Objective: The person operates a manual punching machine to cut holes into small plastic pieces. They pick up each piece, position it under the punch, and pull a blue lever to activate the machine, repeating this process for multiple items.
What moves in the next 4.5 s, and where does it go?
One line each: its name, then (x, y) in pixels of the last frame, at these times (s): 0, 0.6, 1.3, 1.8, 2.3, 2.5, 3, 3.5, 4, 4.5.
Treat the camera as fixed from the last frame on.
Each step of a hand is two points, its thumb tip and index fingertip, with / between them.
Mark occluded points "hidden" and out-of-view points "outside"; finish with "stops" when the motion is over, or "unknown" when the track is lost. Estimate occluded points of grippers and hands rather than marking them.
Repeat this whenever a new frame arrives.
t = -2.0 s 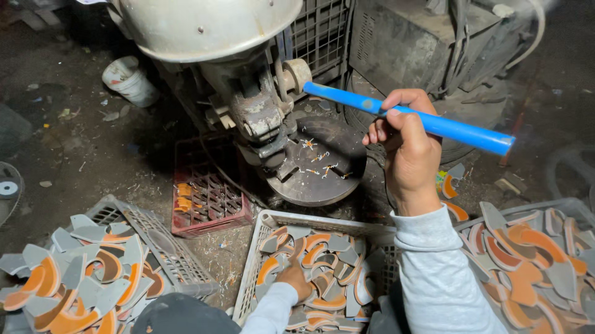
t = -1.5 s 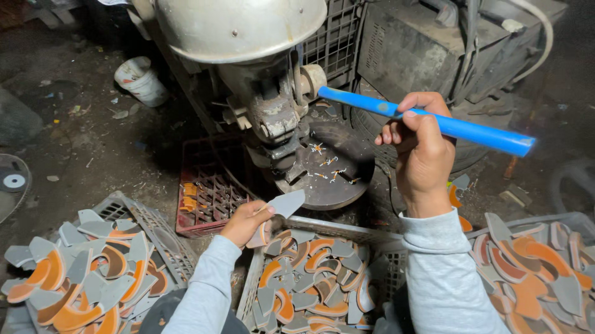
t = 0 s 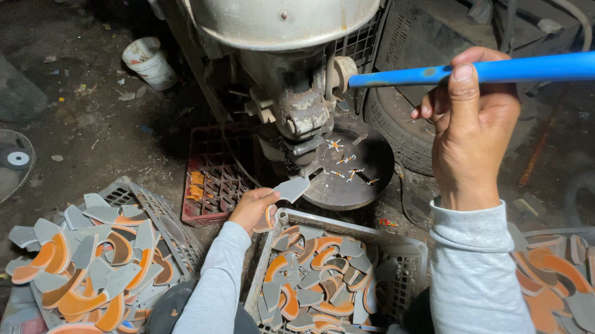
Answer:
blue lever handle: (474, 72) (475, 79) (470, 127) (397, 157) (481, 105) (493, 29) (478, 63) (475, 72) (472, 101) (405, 151)
grey and brown curved plastic piece: (282, 197) (282, 197) (282, 196) (282, 197) (284, 193) (289, 193) (297, 188) stops
left hand: (278, 193)/(282, 198) (280, 193)/(283, 197) (279, 191)/(280, 202) (279, 192)/(281, 203) (280, 191)/(283, 200) (282, 190)/(284, 198) (291, 186)/(295, 193) stops
right hand: (462, 71)/(460, 68) (466, 78)/(461, 74) (460, 122)/(454, 114) (410, 172)/(410, 165) (468, 113)/(460, 97) (474, 27)/(464, 25) (463, 66)/(460, 58) (464, 74)/(460, 64) (468, 93)/(460, 90) (418, 165)/(417, 156)

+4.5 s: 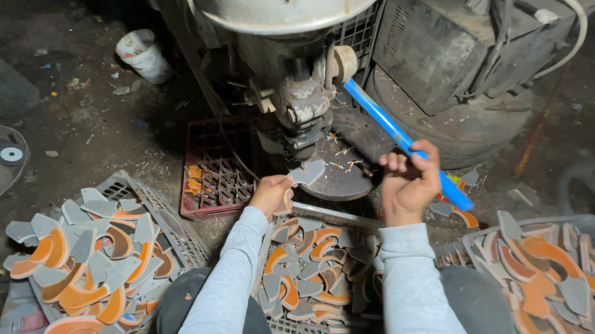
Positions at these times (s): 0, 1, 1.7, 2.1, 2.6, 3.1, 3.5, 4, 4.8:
blue lever handle: (407, 144) (456, 6) (485, 52) (483, 65) (482, 67) (440, 139) (390, 145) (465, 11) (493, 78)
grey and brown curved plastic piece: (297, 180) (293, 176) (296, 175) (297, 175) (298, 174) (298, 175) (300, 174) (294, 195) (51, 284)
left hand: (292, 178)/(298, 187) (286, 172)/(292, 182) (289, 170)/(293, 181) (289, 169)/(293, 180) (290, 169)/(294, 181) (290, 169)/(293, 181) (290, 168)/(293, 180) (291, 193)/(293, 200) (128, 234)/(100, 224)
right hand: (420, 158)/(419, 149) outside (475, 47)/(462, 46) (472, 61)/(463, 59) (471, 68)/(463, 62) (446, 142)/(441, 130) (403, 161)/(403, 151) outside/(466, 9) (469, 66)/(468, 66)

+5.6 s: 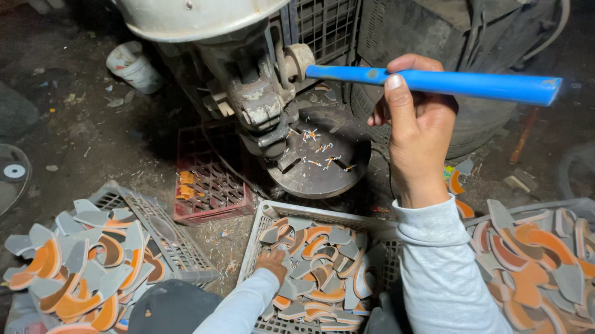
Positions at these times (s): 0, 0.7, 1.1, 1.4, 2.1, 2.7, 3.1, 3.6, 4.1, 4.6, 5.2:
blue lever handle: (432, 82) (432, 82) (428, 87) (427, 86) (412, 113) (415, 81) (413, 83) (415, 84) (415, 87) (409, 111) (362, 149)
grey and orange curved plastic piece: hidden hidden hidden hidden (269, 204) (261, 197) stops
left hand: (278, 276)/(282, 270) (323, 283)/(317, 276) (328, 250)/(343, 230) (308, 264)/(312, 251) (269, 203)/(272, 205) (260, 196)/(266, 191) (259, 195)/(265, 190) (259, 194)/(265, 190) (257, 194)/(264, 189) (255, 193)/(262, 197) (257, 193)/(262, 205)
right hand: (390, 79)/(395, 69) (391, 78)/(396, 70) (392, 82)/(395, 74) (392, 83)/(395, 74) (396, 109)/(394, 97) (385, 76)/(386, 65) (383, 78)/(386, 67) (385, 80)/(388, 69) (386, 83)/(387, 71) (392, 104)/(389, 94) (382, 161)/(373, 150)

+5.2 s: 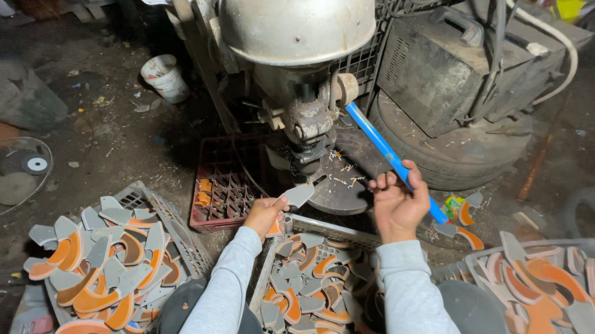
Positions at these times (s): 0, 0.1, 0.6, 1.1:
blue lever handle: (396, 163) (390, 164) (484, 95) (471, 99)
grey and orange curved plastic piece: (288, 203) (288, 203) (292, 203) (299, 195)
left hand: (285, 198)/(288, 211) (285, 198)/(287, 211) (289, 197)/(294, 207) (294, 192)/(299, 198)
right hand: (415, 176)/(406, 166) (409, 176)/(402, 166) (466, 91)/(454, 90) (455, 89)/(448, 92)

